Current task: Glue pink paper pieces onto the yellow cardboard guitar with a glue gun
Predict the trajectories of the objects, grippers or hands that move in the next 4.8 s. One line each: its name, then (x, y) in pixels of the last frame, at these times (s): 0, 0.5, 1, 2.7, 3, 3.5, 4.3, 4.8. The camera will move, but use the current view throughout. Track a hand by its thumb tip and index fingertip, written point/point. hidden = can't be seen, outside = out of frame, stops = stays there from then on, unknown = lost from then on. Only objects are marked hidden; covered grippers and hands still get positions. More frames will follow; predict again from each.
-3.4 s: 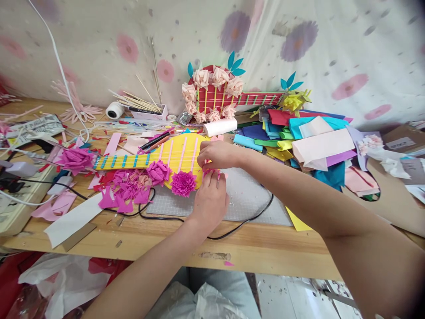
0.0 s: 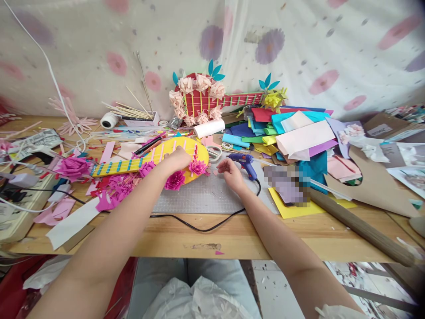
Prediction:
yellow cardboard guitar: (166, 159) hidden hidden (171, 148) stops

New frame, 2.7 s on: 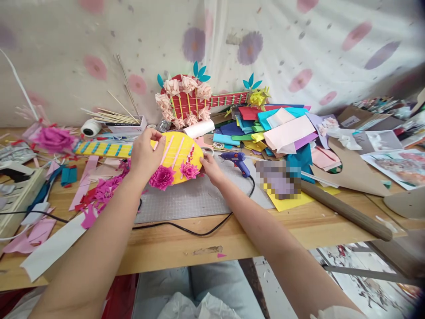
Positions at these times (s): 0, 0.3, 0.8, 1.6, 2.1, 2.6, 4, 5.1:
left hand: (163, 138)/(161, 138) (165, 153)/(167, 151) (204, 186)/(207, 187) (202, 187)/(205, 180) (202, 187)/(205, 180) (201, 183)/(205, 177) (200, 184)/(203, 178) (198, 185)/(203, 170)

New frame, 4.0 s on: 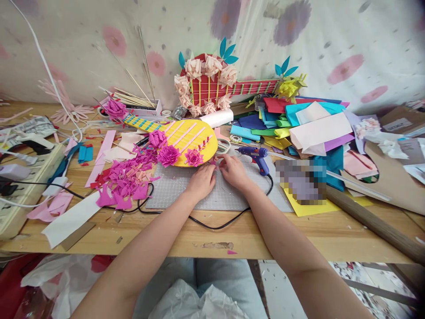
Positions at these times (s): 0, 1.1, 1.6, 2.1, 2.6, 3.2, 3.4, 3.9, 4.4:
blue glue gun: (257, 155) (257, 155) (257, 155) (257, 155) (257, 155) (256, 153) (255, 152) (247, 161) (243, 161)
left hand: (214, 176)/(217, 170) (211, 177)/(218, 162) (215, 175)/(219, 161) (218, 169)/(212, 166) (218, 169)/(215, 168) (220, 171)/(215, 172) (219, 172)/(214, 173) (216, 168)/(212, 170) (215, 168)/(211, 170)

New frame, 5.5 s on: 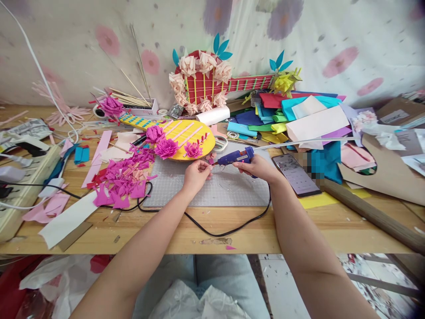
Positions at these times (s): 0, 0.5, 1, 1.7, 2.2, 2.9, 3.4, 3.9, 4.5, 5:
blue glue gun: (240, 157) (251, 147) (249, 148) (253, 149) stops
small pink paper piece: (210, 166) (211, 168) (213, 168) (217, 158) (215, 154) (208, 155) (200, 156) (198, 156) (196, 154) hidden
left hand: (212, 166)/(210, 168) (215, 167)/(210, 169) (217, 168)/(213, 167) (217, 158)/(215, 156) (215, 159)/(212, 154) (195, 153)/(195, 131) (191, 152)/(190, 132) stops
right hand: (231, 164)/(241, 171) (242, 151)/(244, 160) (242, 153)/(250, 155) (220, 158)/(224, 152) (217, 151)/(228, 148) (206, 156)/(214, 147) (199, 160)/(205, 149) (200, 161)/(202, 147) (197, 157)/(200, 145) (196, 152)/(202, 145)

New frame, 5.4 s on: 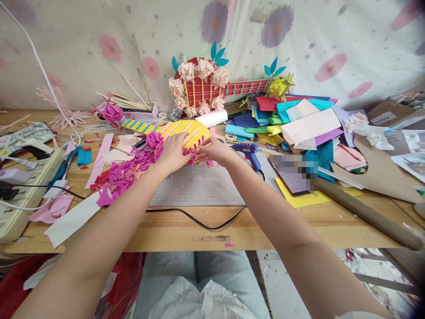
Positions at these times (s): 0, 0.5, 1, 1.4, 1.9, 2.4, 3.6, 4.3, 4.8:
left hand: (191, 154)/(190, 135) (191, 154)/(190, 135) (192, 154)/(191, 136) (189, 156)/(193, 135) (181, 151)/(184, 131) (199, 158)/(199, 137) (212, 172)/(213, 168) (212, 173)/(214, 165) (213, 165)/(212, 167)
right hand: (196, 151)/(202, 145) (197, 150)/(202, 144) (197, 152)/(201, 145) (198, 151)/(201, 143) (206, 152)/(209, 142) (206, 151)/(209, 143) (216, 163)/(224, 160) (216, 163)/(219, 161) (214, 166)/(216, 165)

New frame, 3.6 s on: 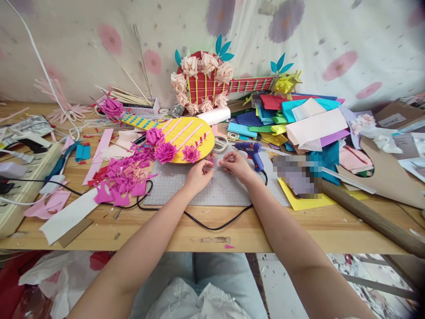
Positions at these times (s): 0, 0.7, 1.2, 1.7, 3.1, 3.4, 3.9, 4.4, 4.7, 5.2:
blue glue gun: (252, 150) (252, 150) (252, 150) (252, 149) (242, 159) (241, 160) (241, 159) (241, 159) (241, 159) (251, 149)
right hand: (218, 161)/(225, 159) (218, 162)/(220, 160) (216, 165)/(217, 163) (245, 157)/(251, 157) (235, 168)/(241, 170) (235, 168)/(242, 171) (235, 167)/(240, 170) (235, 168)/(240, 170) (235, 168)/(241, 171) (241, 153)/(248, 158)

